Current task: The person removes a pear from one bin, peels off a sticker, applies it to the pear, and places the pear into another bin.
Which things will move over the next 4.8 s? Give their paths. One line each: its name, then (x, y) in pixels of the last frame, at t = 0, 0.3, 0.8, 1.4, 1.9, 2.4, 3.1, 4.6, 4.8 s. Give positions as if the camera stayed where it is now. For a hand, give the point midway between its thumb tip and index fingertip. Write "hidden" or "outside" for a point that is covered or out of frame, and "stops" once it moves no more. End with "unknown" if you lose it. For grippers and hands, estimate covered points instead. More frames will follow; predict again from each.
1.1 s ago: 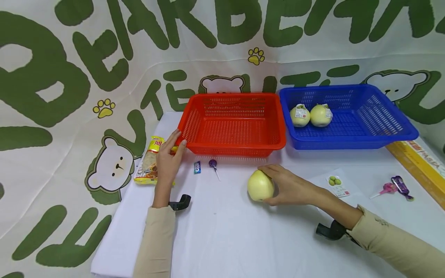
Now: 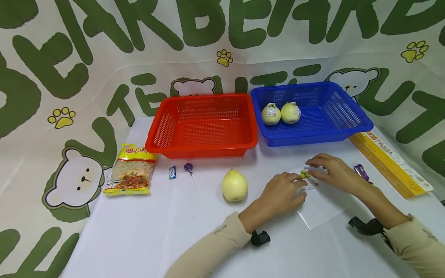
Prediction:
white sticker with green fruit picture: (307, 178) (308, 178) (304, 169) (250, 167) (236, 168) (232, 180) (232, 179) (238, 185) (239, 185)
left hand: (303, 190) (303, 195) (301, 196) (240, 181) (229, 173) (223, 186) (226, 173) (234, 180) (235, 178)
right hand: (307, 169) (307, 174) (312, 166) (257, 167) (245, 165) (237, 179) (235, 176) stops

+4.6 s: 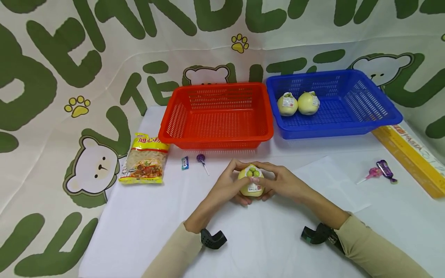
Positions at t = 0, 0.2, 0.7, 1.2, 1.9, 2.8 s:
pale yellow pear: (251, 182) (252, 182) (255, 182) (262, 174) (322, 93) (333, 99)
white sticker with green fruit picture: (253, 181) (255, 181) (257, 179) (264, 171) (321, 85) (335, 95)
left hand: (249, 174) (249, 172) (253, 180) (258, 175) (319, 88) (332, 96)
right hand: (248, 173) (249, 170) (263, 166) (355, 131) (391, 114) (388, 117)

